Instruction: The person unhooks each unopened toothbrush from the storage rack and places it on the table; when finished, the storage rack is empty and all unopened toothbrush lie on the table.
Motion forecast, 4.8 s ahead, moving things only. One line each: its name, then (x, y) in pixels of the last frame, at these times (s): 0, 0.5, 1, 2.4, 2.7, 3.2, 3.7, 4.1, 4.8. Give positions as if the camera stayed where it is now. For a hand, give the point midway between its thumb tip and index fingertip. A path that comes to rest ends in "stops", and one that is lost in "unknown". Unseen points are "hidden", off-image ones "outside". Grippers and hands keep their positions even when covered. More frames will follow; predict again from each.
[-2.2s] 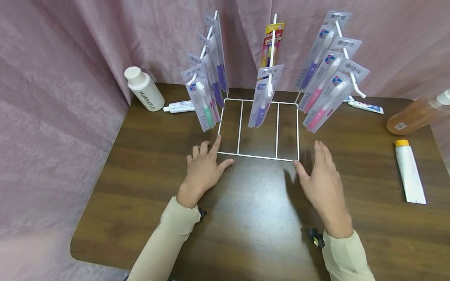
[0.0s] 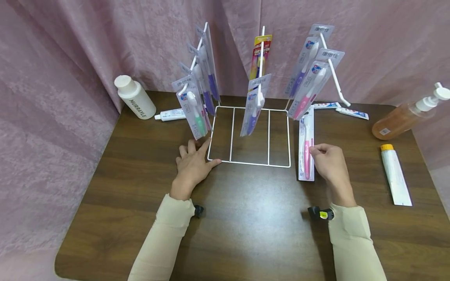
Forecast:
pink toothbrush in clear package: (307, 146) (298, 152) stops
pink toothbrush in clear package: (314, 86) (314, 86) (314, 86) (313, 87) (314, 88) (313, 88) (322, 86) (329, 99) (315, 140)
right hand: (309, 149) (302, 155) (302, 156) (311, 98) (308, 97) (306, 98) (315, 97) (326, 104) (316, 133)

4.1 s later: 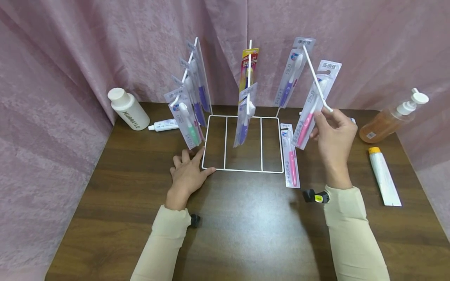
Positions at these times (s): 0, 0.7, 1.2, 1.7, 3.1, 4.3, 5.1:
pink toothbrush in clear package: (315, 105) (305, 145) (302, 152) stops
right hand: (313, 110) (306, 138) (302, 145) (303, 147) (304, 150) (299, 92) (291, 79)

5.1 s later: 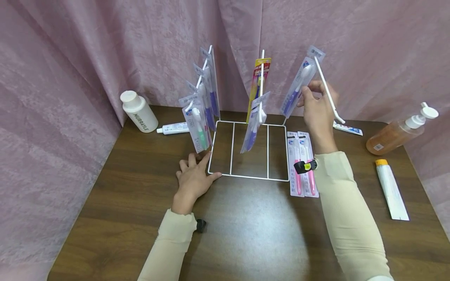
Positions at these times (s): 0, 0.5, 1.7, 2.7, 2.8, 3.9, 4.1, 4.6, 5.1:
purple toothbrush in clear package: (301, 84) (310, 85) (323, 151) (320, 160) stops
right hand: (301, 88) (311, 88) (324, 139) (322, 150) stops

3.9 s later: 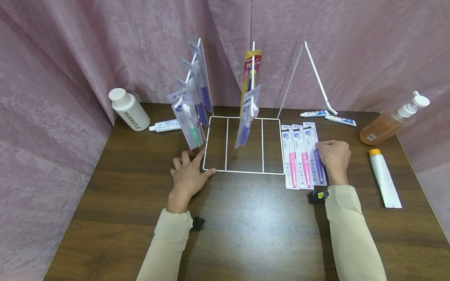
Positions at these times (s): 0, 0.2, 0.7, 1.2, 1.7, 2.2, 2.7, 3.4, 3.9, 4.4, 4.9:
purple toothbrush in clear package: (247, 117) (247, 117) (247, 117) (247, 117) (247, 117) (247, 117) (247, 117) (248, 120) (255, 116) (263, 115) (280, 126)
right hand: (317, 145) (317, 145) (317, 145) (317, 146) (316, 138) (274, 119) (254, 120) (251, 126) (257, 119) (264, 120) (282, 127)

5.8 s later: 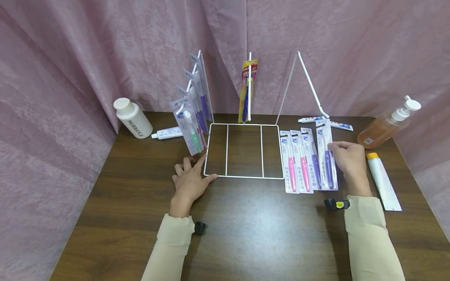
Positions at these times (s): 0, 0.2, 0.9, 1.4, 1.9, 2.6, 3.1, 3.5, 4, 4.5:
right hand: (329, 143) (330, 146) (328, 149) (328, 150) (327, 150) (327, 151) (323, 140) (274, 112) (248, 97) (246, 100)

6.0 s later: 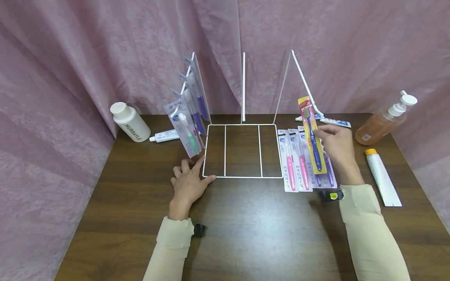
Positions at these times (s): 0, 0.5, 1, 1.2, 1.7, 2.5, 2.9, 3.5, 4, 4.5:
blue toothbrush in yellow and red package: (312, 135) (334, 147) (336, 154) (336, 155) (336, 155) (336, 156) (327, 150) stops
right hand: (312, 128) (336, 140) (338, 149) (338, 150) (337, 152) (337, 153) (325, 147) (269, 159) (267, 163) (268, 163)

